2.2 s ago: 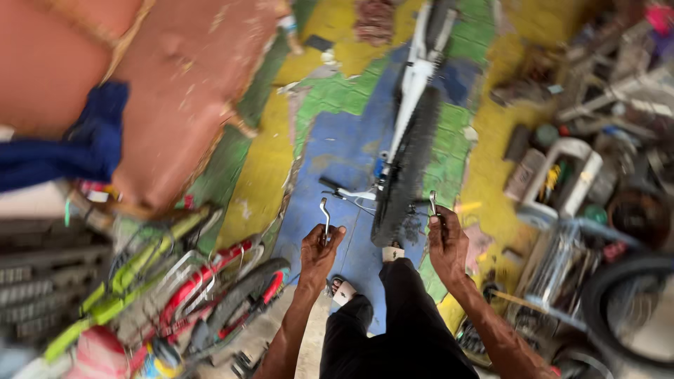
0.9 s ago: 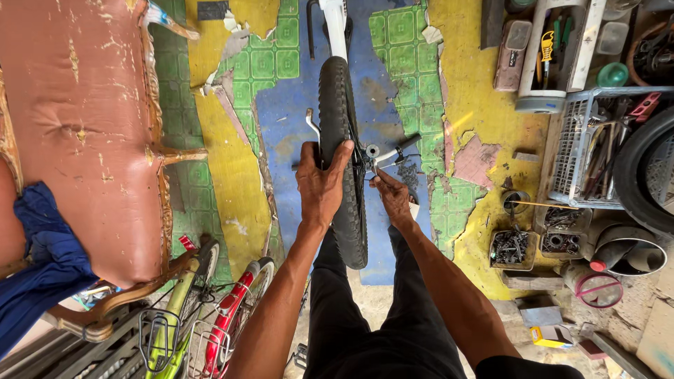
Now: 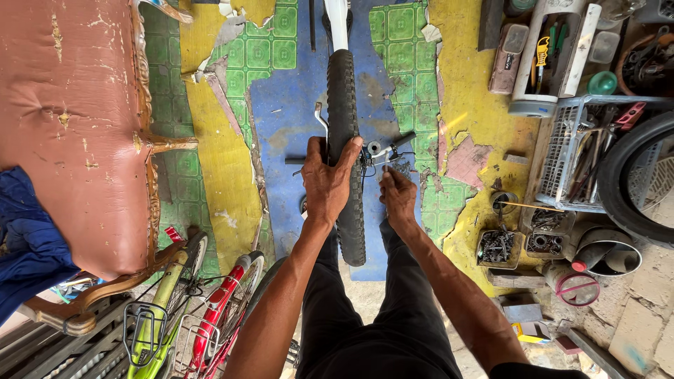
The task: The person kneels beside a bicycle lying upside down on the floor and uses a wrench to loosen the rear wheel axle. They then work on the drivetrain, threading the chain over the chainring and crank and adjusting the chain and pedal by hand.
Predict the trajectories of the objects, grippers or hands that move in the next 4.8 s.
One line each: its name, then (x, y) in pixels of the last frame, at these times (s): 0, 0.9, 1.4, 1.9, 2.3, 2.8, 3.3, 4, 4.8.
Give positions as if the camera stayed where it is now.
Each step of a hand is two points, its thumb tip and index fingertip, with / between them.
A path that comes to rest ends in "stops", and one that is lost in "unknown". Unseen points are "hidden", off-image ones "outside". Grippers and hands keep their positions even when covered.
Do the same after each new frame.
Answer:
long offset ring wrench: (325, 135) (305, 185) (306, 187) (320, 161) (325, 160) (324, 162) (319, 166) (311, 172) (285, 191)
short silver wrench: (385, 172) (375, 170) (374, 169) (373, 167) (372, 166) (372, 166) (382, 165) (415, 210) (308, 195)
left hand: (363, 141)/(345, 142) (305, 174)/(317, 181) (318, 161)/(319, 170) (325, 143)/(322, 142) (331, 143)/(326, 149) (332, 146)/(328, 149) (328, 145)/(331, 150) (328, 144)/(328, 157) (308, 165)/(313, 163)
right hand: (378, 155)/(375, 148) (360, 155)/(359, 139) (356, 160)/(354, 166) (357, 156)/(350, 147) (359, 150)/(360, 137) (359, 153)/(360, 141) (376, 151)/(374, 139) (414, 220)/(406, 222) (302, 199)/(305, 184)

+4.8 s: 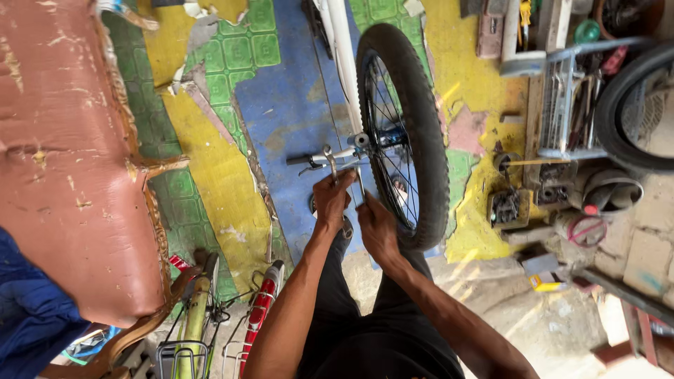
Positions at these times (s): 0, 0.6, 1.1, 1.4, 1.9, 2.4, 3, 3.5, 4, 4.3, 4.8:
long offset ring wrench: (337, 187) (346, 174) (345, 169) (345, 167) (344, 166) (346, 164) (350, 164) (348, 164) (354, 162) (357, 166) (348, 193)
short silver wrench: (361, 187) (363, 173) (365, 170) (365, 169) (367, 168) (367, 172) (368, 172) (365, 194) (377, 254) (383, 257) (467, 199)
left hand: (360, 155)/(361, 152) (367, 142)/(372, 140) (369, 139)/(372, 138) (369, 139)/(371, 138) (373, 140)/(374, 142) (374, 141)/(372, 137) (377, 143)/(370, 154) (373, 130)/(374, 139) (378, 130)/(376, 141) (376, 131)/(375, 143) (350, 154)/(360, 151)
right hand: (358, 193)/(354, 176) (351, 161)/(344, 160) (357, 160)/(354, 153) (357, 164)/(364, 152) (359, 153)/(356, 156) (363, 163)/(357, 151) (365, 162)/(354, 159) (353, 189)/(353, 188) (375, 258)/(381, 257) (382, 260)/(387, 260) (449, 211)/(461, 213)

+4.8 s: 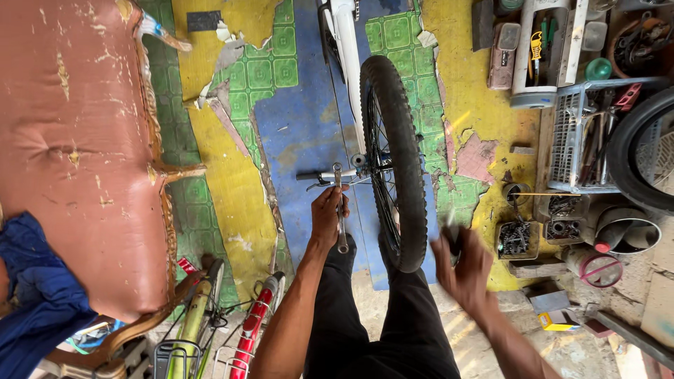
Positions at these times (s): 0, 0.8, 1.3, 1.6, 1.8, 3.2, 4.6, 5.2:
long offset ring wrench: (340, 208) (345, 205) (354, 198) (354, 194) (353, 196) (349, 213) (360, 216) (350, 209)
short silver wrench: (451, 223) (426, 136) (428, 136) (434, 144) (433, 151) (416, 174) hidden hidden
left hand: (344, 173)/(355, 170) (363, 176)/(362, 161) (365, 177)/(363, 154) (361, 169)/(359, 144) (360, 168)/(357, 146) (367, 179)/(365, 161) (365, 182)/(356, 155) (368, 169)/(370, 161)
right hand: (432, 233)/(446, 236) (397, 158)/(420, 129) (397, 159)/(421, 128) (398, 167)/(424, 135) (397, 172)/(423, 142) (412, 169)/(410, 155) (397, 172)/(397, 172) (398, 165)/(392, 164)

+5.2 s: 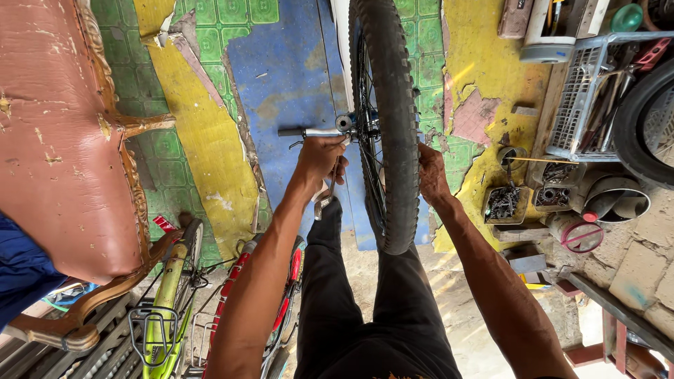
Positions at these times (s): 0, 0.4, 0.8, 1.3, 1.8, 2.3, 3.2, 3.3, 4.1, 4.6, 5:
long offset ring wrench: (332, 181) (341, 167) (338, 171) (336, 175) (339, 190) (334, 183) (335, 180) (344, 190) (344, 178) (342, 186) (337, 179)
left hand: (354, 136)/(357, 125) (350, 136)/(351, 103) (351, 131)/(350, 101) (346, 138)/(343, 121) (354, 133)/(354, 128) (357, 125)/(357, 123) (343, 137)/(339, 110) (354, 138)/(351, 114) (355, 126)/(359, 129) (352, 131)/(356, 122) (351, 132)/(354, 106)
right hand: (389, 133)/(383, 130) (388, 133)/(383, 131) (393, 132)/(380, 128) (393, 129)/(383, 129) (389, 132)/(382, 125) (384, 138)/(383, 126) (394, 138)/(390, 144) (393, 140)/(389, 145) (391, 139)/(390, 145) (417, 117)/(390, 138) (405, 127)/(386, 139)

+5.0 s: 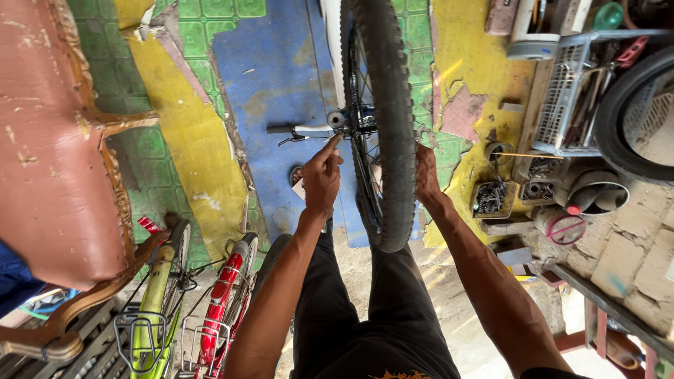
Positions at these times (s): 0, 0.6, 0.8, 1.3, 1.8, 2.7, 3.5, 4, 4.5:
long offset ring wrench: (332, 177) (331, 179) (336, 188) (323, 177) (336, 170) (334, 163) (313, 154) (330, 166) (327, 164)
left hand: (345, 129)/(348, 102) (334, 131)/(333, 106) (342, 133)/(342, 111) (348, 127)/(352, 118) (340, 125)/(344, 105) (340, 117)/(347, 137) (311, 120)/(323, 139) (338, 134)/(349, 157) (333, 130)/(347, 150)
right hand: (400, 123)/(380, 135) (411, 118)/(388, 137) (403, 120)/(395, 137) (400, 115)/(387, 138) (393, 124)/(392, 144) (414, 116)/(398, 148) (414, 127)/(399, 138) (395, 121)/(379, 137) (395, 114)/(380, 143)

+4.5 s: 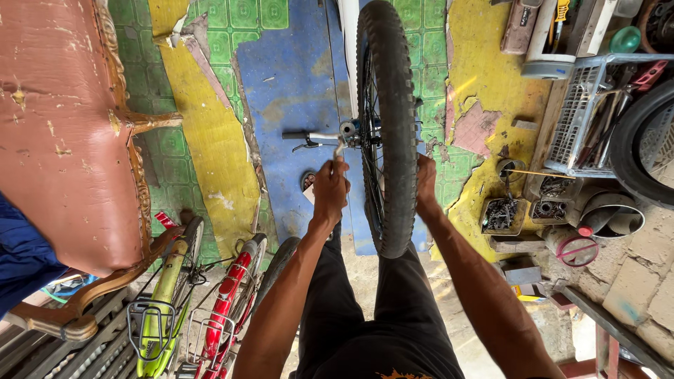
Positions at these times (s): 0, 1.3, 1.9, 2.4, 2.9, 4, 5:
long offset ring wrench: (336, 171) (332, 172) (336, 167) (337, 169) (336, 174) (336, 177) (335, 187)
short silver wrench: hidden (458, 204) (411, 151) (410, 149) hidden hidden hidden
left hand: (343, 139)/(355, 159) (334, 142)/(345, 135) (347, 139)/(349, 123) (345, 139)/(350, 125) (342, 138)/(349, 127) (350, 145)/(357, 144) (354, 148)/(357, 155)
right hand: (402, 127)/(387, 154) (450, 194)/(451, 181) (401, 132)/(405, 117) (398, 128)/(387, 127) (398, 130)/(398, 165) (394, 139)/(384, 141) (396, 133)/(384, 146)

